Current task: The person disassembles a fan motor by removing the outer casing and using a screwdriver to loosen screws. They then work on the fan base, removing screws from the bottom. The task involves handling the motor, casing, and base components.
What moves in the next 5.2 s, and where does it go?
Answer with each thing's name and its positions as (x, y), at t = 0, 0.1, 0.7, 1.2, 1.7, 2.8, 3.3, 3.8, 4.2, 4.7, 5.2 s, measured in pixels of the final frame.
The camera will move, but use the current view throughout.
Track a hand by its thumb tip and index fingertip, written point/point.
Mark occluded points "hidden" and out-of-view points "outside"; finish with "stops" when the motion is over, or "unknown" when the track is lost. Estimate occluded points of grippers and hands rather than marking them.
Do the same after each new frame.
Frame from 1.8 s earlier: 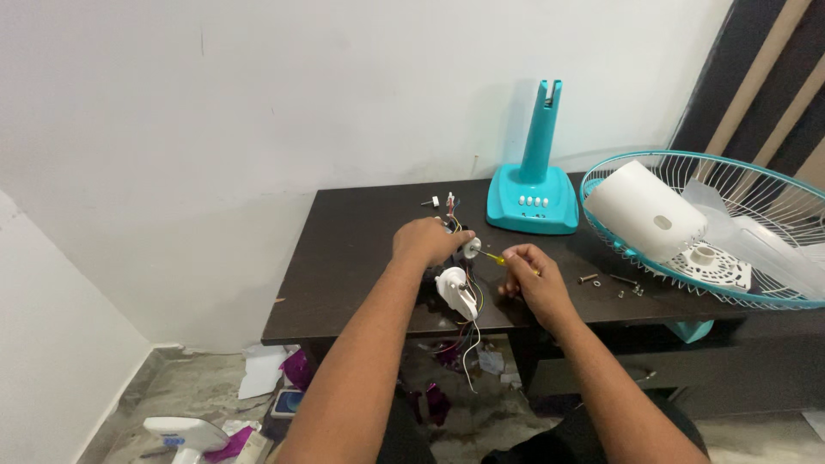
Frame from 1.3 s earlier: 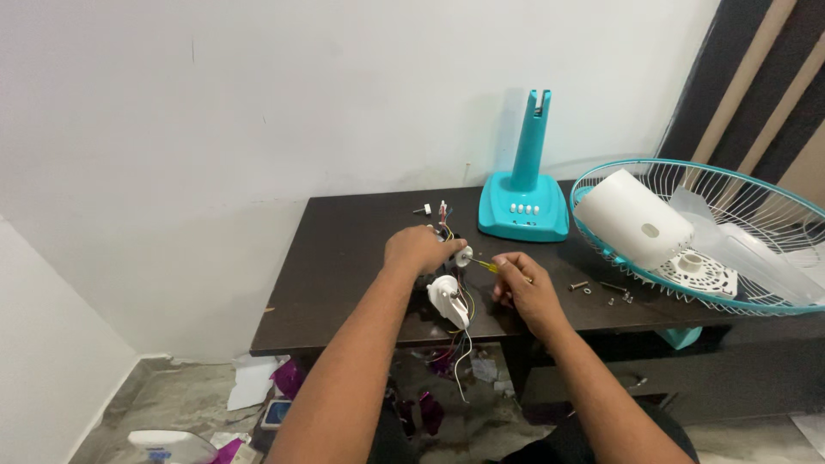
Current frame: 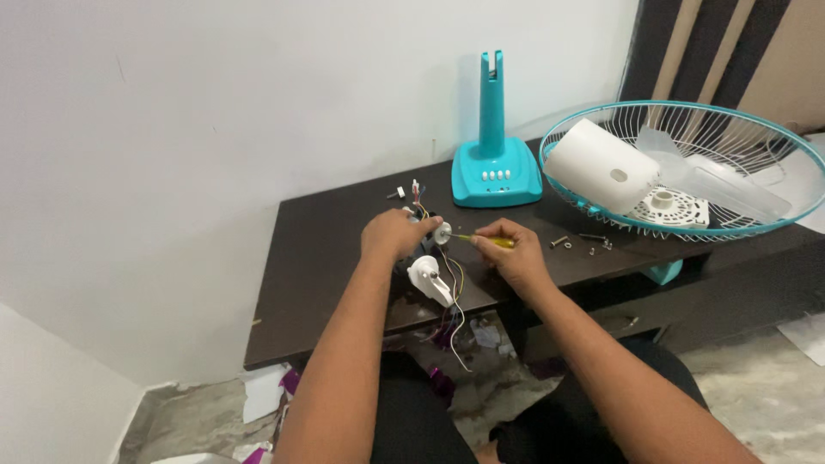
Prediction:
yellow-handled screwdriver: (487, 240) (488, 241) (489, 238) (494, 231) (490, 234) (486, 217) (485, 228) (483, 234) stops
right hand: (477, 240)/(479, 240) (476, 243)/(476, 236) (476, 242)/(477, 238) (494, 226)/(491, 228) (484, 239)/(483, 229) (481, 217)/(480, 213) (478, 227)/(482, 229) (486, 227)/(478, 231) stops

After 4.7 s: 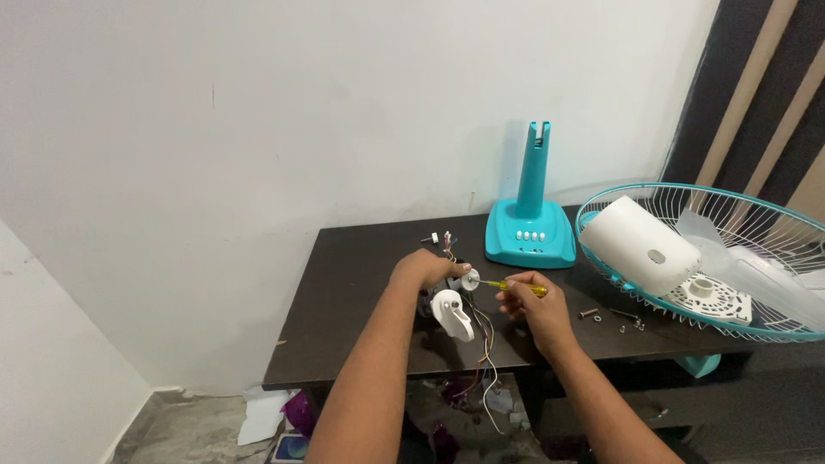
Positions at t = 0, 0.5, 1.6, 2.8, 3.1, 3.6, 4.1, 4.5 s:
yellow-handled screwdriver: (513, 286) (508, 283) (505, 285) (501, 288) (495, 289) (494, 290) (500, 289) (503, 286)
left hand: (470, 269)/(447, 272) (464, 262)/(445, 271) (460, 261)/(452, 277) (457, 262)/(449, 279) (459, 262)/(446, 281) (458, 248)/(437, 273) (458, 256)/(443, 276) (458, 261)/(447, 276)
right hand: (512, 281)/(509, 283) (509, 280)/(507, 283) (506, 281)/(506, 291) (503, 286)/(504, 292) (494, 289)/(494, 293) (493, 290)/(494, 297) (500, 288)/(499, 293) (501, 283)/(500, 285)

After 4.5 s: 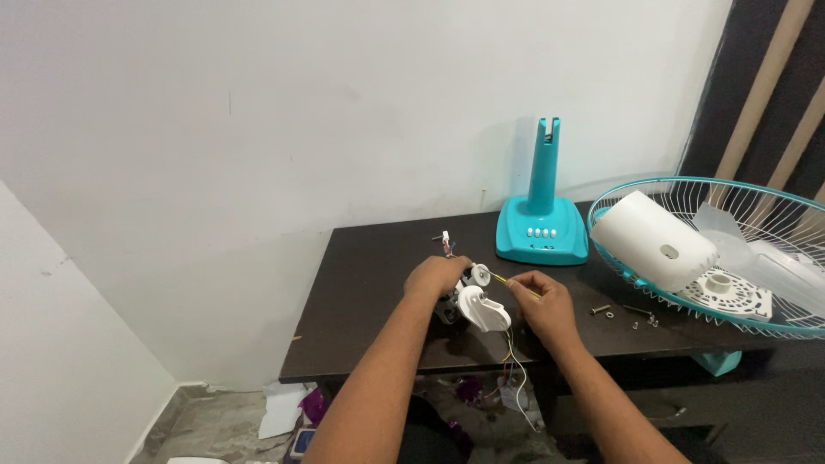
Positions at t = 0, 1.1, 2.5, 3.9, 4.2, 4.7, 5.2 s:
grey fan motor with white bracket and wires: (455, 293) (473, 290) stops
left hand: (468, 261)/(457, 276) (500, 280)/(459, 277) (495, 289)/(463, 256) (503, 272)/(463, 256) (500, 270)/(465, 258) (493, 265)/(458, 259) (490, 268)/(457, 266)
right hand: (511, 283)/(510, 286) (497, 288)/(503, 283) (498, 289)/(503, 284) (502, 284)/(507, 281) (498, 285)/(504, 278) (492, 279)/(507, 274) (490, 279)/(505, 280)

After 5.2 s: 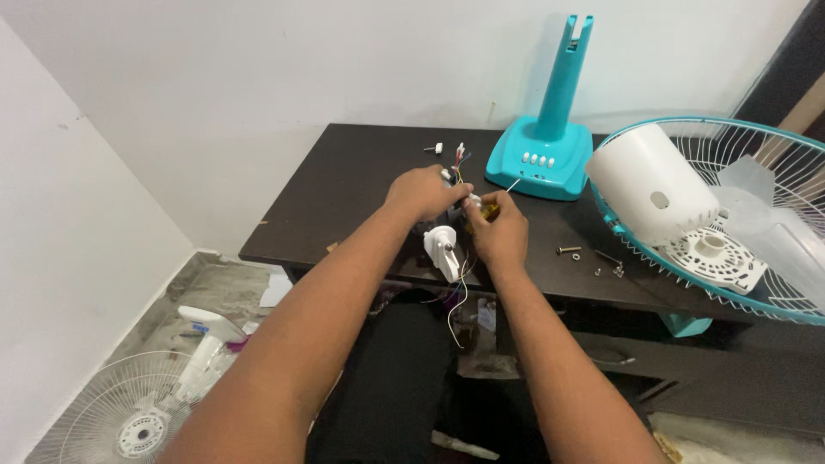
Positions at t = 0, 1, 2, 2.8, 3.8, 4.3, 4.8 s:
yellow-handled screwdriver: (496, 205) (505, 188) (493, 211) (493, 201) (499, 207) (505, 205) (521, 200)
left hand: (469, 192)/(439, 185) (474, 182)/(446, 177) (472, 184)/(444, 180) (467, 192)/(442, 195) (445, 188)/(441, 182) (404, 182)/(431, 196) (402, 220)/(428, 200)
right hand: (465, 203)/(483, 207) (478, 206)/(487, 200) (482, 199)/(484, 200) (472, 212)/(479, 194) (477, 212)/(486, 211) (484, 217)/(491, 199) (508, 215)/(535, 194)

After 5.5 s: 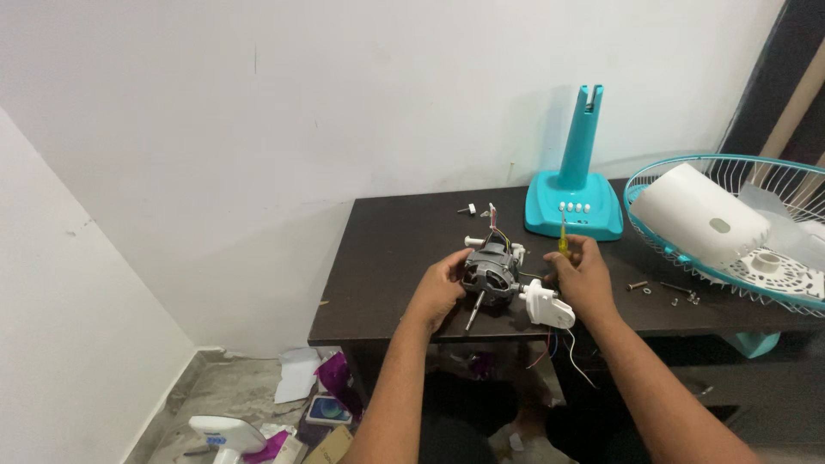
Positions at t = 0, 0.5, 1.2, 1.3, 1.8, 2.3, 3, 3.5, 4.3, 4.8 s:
grey fan motor with white bracket and wires: (492, 272) (502, 267) (507, 265) (506, 262) (506, 264) (503, 265) (494, 269) (490, 267) (491, 268) (485, 262)
yellow-handled screwdriver: (563, 241) (566, 240) (542, 246) (541, 244) (544, 247) (541, 247) (536, 248) stops
left hand: (468, 292)/(473, 251) (479, 285)/(476, 248) (494, 276)/(479, 253) (494, 275)/(481, 258) (481, 286)/(477, 245) (468, 278)/(466, 248) (462, 283)/(464, 255) (465, 284)/(468, 256) (458, 287)/(468, 259) (452, 254)/(462, 254)
right hand: (554, 256)/(565, 241) (560, 249)/(569, 231) (535, 259)/(527, 258) (531, 261)/(528, 258) (530, 259)/(528, 253) (529, 260)/(527, 256) (524, 263)/(520, 253) (522, 267)/(518, 254) (523, 269)/(518, 256) (515, 267)/(520, 250)

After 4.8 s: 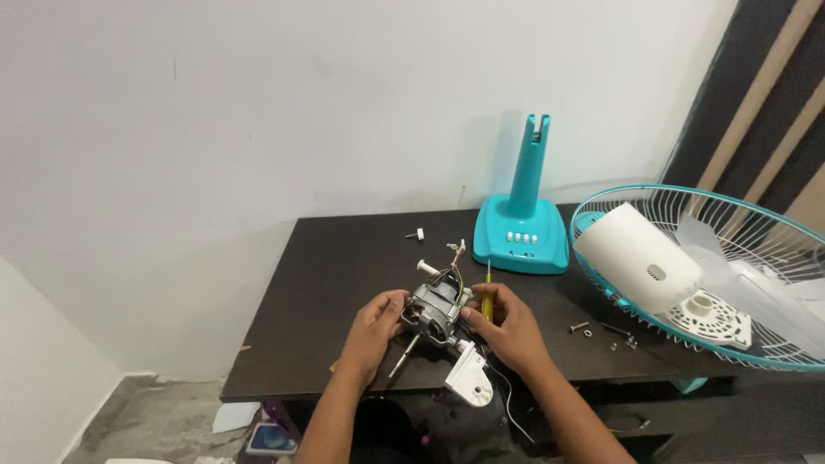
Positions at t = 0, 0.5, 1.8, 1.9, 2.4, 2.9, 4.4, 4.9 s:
grey fan motor with white bracket and wires: (436, 307) (427, 306) (427, 306) (427, 307) (430, 307) (428, 309) (418, 303) (419, 295)
left hand: (400, 298)/(412, 296) (405, 317)/(399, 304) (404, 321)/(404, 296) (399, 320)/(402, 299) (398, 321)/(400, 300) (401, 336)/(392, 293) (387, 324)/(377, 301) (384, 309)/(349, 302)

